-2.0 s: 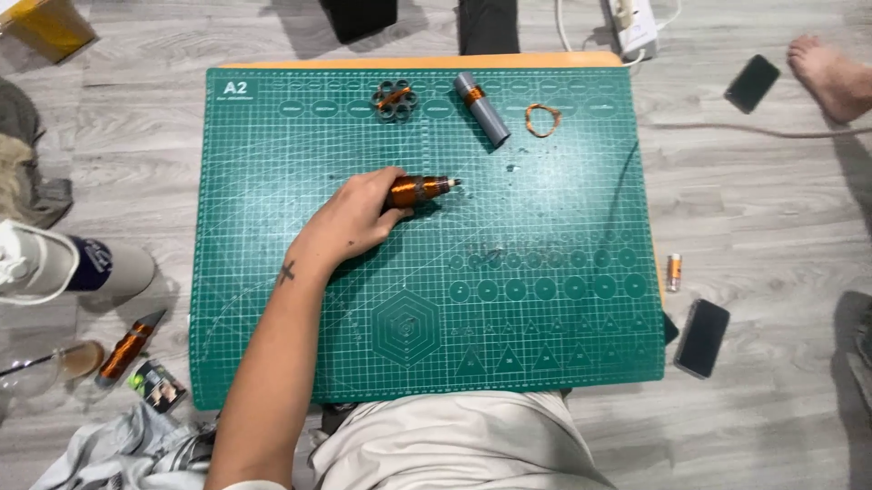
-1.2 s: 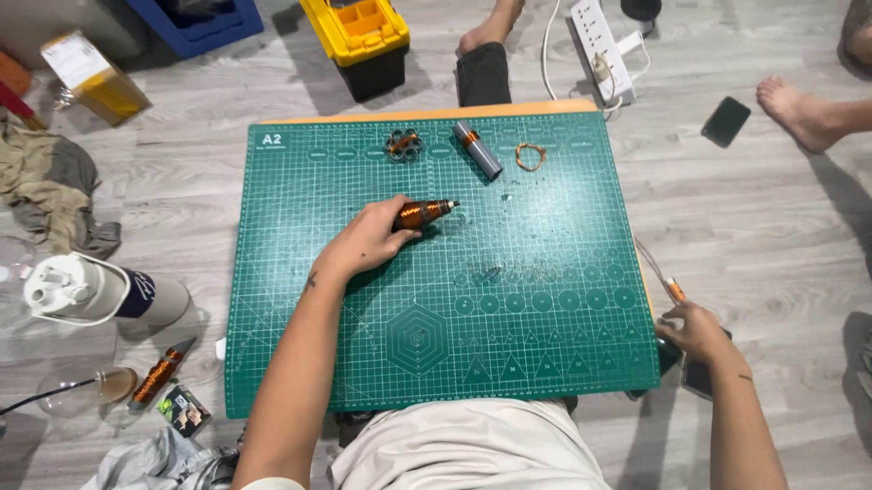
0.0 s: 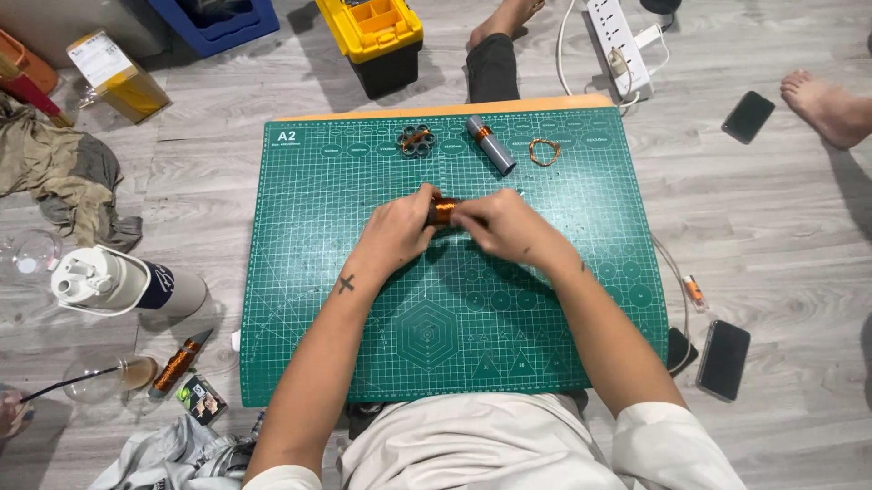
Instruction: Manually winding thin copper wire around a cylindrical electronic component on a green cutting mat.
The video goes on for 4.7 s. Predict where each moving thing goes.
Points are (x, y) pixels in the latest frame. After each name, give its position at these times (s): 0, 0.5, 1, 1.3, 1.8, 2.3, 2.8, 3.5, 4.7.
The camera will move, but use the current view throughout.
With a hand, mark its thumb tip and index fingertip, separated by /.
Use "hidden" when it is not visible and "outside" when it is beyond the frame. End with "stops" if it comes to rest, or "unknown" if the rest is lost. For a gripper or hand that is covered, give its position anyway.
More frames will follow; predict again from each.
copper-wound cylindrical component: (441, 212) (433, 200) (331, 218) (321, 211) (277, 214) (262, 237) (262, 248) (461, 154) (452, 235)
left hand: (429, 230)/(433, 195) (437, 222)/(441, 188) (339, 237)/(337, 201) (326, 228)/(323, 198) (285, 231)/(280, 200) (274, 249)/(259, 225) (269, 262)/(256, 234) (480, 197)/(469, 116) (437, 253)/(439, 221)
right hand: (463, 214)/(461, 226) (465, 222)/(456, 225) (595, 235)/(596, 203) (594, 229)/(592, 196) (604, 218)/(628, 179) (620, 219)/(639, 179) (616, 226)/(635, 187) (510, 205)/(501, 170) (483, 283)/(474, 290)

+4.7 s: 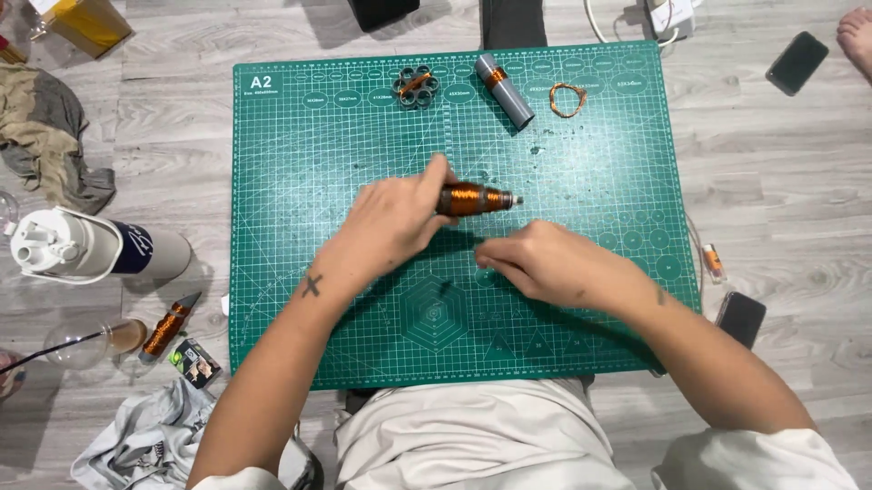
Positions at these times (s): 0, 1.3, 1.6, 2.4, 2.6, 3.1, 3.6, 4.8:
copper-wound cylindrical component: (461, 200) (475, 258) (464, 206) (472, 235) (495, 258) (467, 217) (495, 249) (443, 174)
left hand: (444, 221)/(446, 184) (457, 267)/(463, 231) (447, 230)/(448, 189) (458, 252)/(464, 213) (472, 266)/(481, 227) (444, 231)/(452, 191) (466, 248)/(468, 223) (457, 197)/(461, 157)
right hand: (495, 255)/(485, 262) (520, 208)/(500, 213) (504, 263)/(489, 270) (505, 237)/(487, 238) (512, 205)/(489, 202) (483, 271)/(476, 277) (493, 209)/(478, 214) (484, 192)/(468, 195)

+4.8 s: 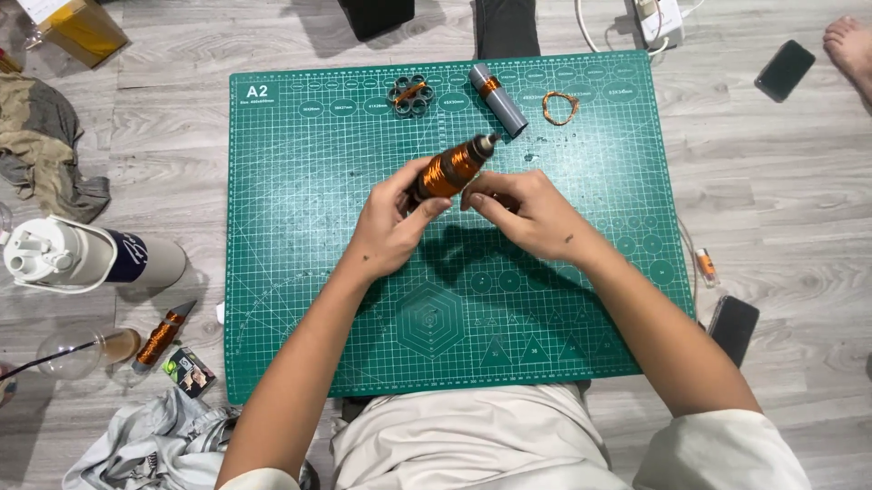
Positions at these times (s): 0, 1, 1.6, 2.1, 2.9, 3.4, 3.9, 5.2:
copper-wound cylindrical component: (437, 177) (431, 147) (439, 159) (432, 151) (384, 127) (446, 161) (448, 165) (485, 217)
left hand: (451, 200)/(455, 160) (435, 159)/(448, 159) (451, 175)/(457, 154) (441, 169)/(445, 154) (396, 140)/(402, 132) (458, 178)/(452, 144) (450, 187)/(446, 149) (473, 227)/(482, 184)
right hand: (478, 195)/(463, 198) (479, 180)/(477, 182) (486, 192)/(468, 190) (492, 179)/(484, 191) (576, 125)/(582, 103) (509, 176)/(543, 107) (469, 199)/(459, 210) (490, 197)/(471, 196)

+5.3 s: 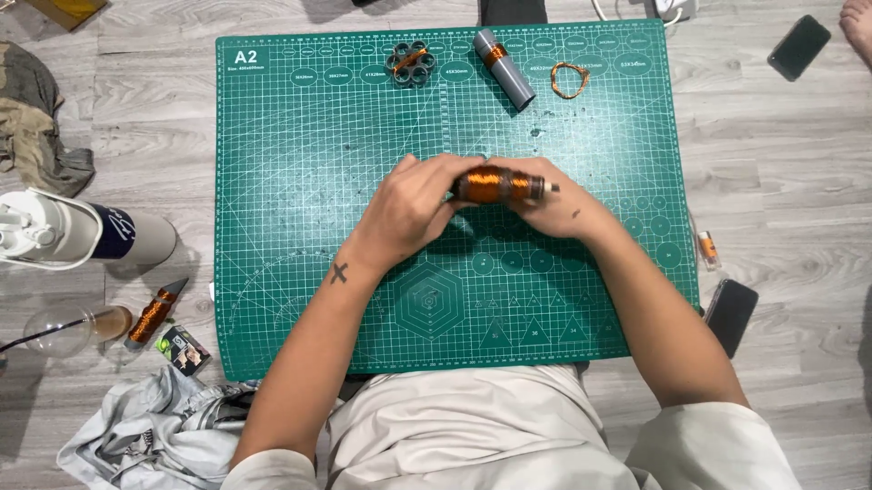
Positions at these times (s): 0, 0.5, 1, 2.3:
copper-wound cylindrical component: (480, 185) (450, 163) (449, 171) (487, 203)
left hand: (468, 200)/(480, 154) (439, 186)/(443, 146) (441, 195)/(443, 158) (472, 209)/(492, 179)
right hand: (503, 191)/(480, 185) (468, 213)/(474, 218) (485, 198)/(474, 205) (504, 199)/(476, 184)

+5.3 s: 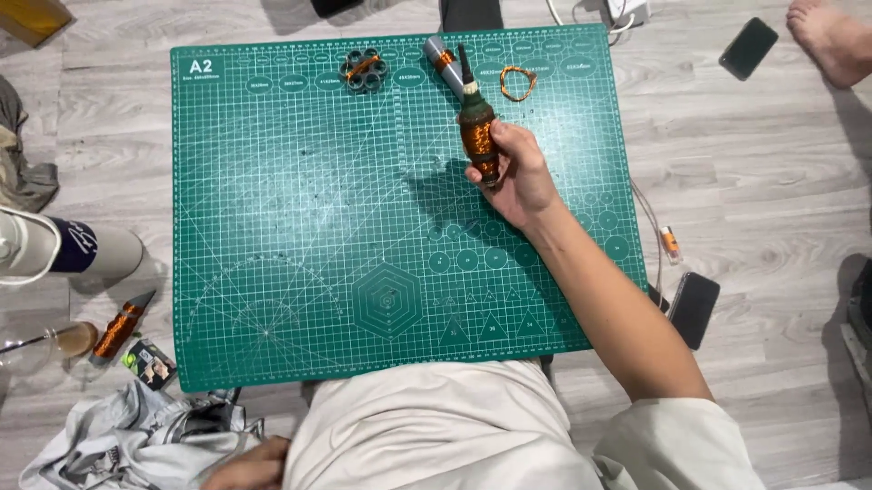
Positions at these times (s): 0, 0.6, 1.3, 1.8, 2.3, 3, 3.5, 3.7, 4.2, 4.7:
copper-wound cylindrical component: (477, 136) (457, 149) (420, 147) (404, 141) (410, 146) (394, 135) stops
left hand: (287, 471)/(302, 453) (372, 218)/(388, 188) (405, 128)/(426, 104) (391, 125)/(419, 108) (392, 128)/(426, 108) (385, 129)/(407, 95) (385, 133)/(394, 89) (388, 136)/(397, 92) (392, 140)/(395, 95) (396, 141)/(395, 98)
right hand: (493, 126)/(474, 128) (478, 131)/(446, 130) (436, 130)/(417, 120) (452, 121)/(446, 127) (456, 118)/(449, 129) (461, 119)/(446, 119) (444, 128)/(444, 124) (431, 139)/(431, 140) (422, 148)/(420, 141) (432, 143)/(426, 137)

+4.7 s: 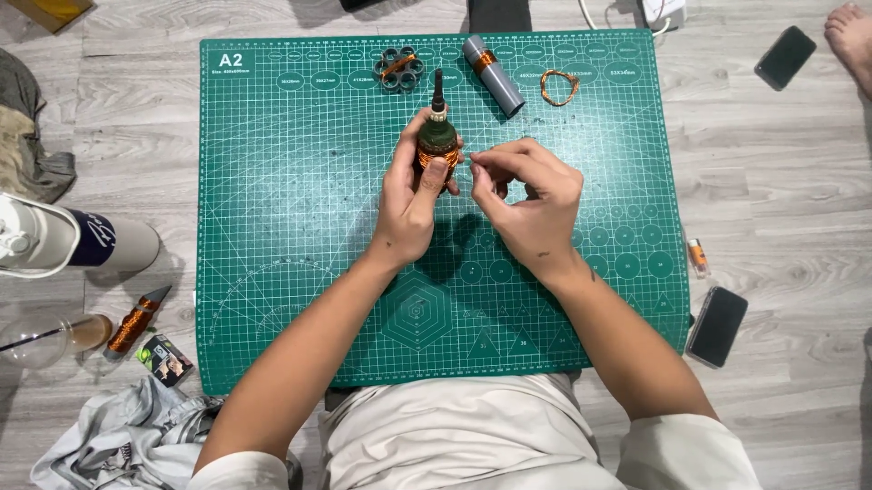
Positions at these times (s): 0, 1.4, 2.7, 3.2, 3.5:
copper-wound cylindrical component: (437, 150) (447, 159) stops
left hand: (439, 156)/(437, 109) (444, 157)/(458, 116) (445, 159)/(460, 125) stops
right hand: (479, 161)/(474, 156) (470, 162)/(478, 174) (462, 159)/(477, 161) (468, 154)/(469, 164) (467, 153)/(473, 151)

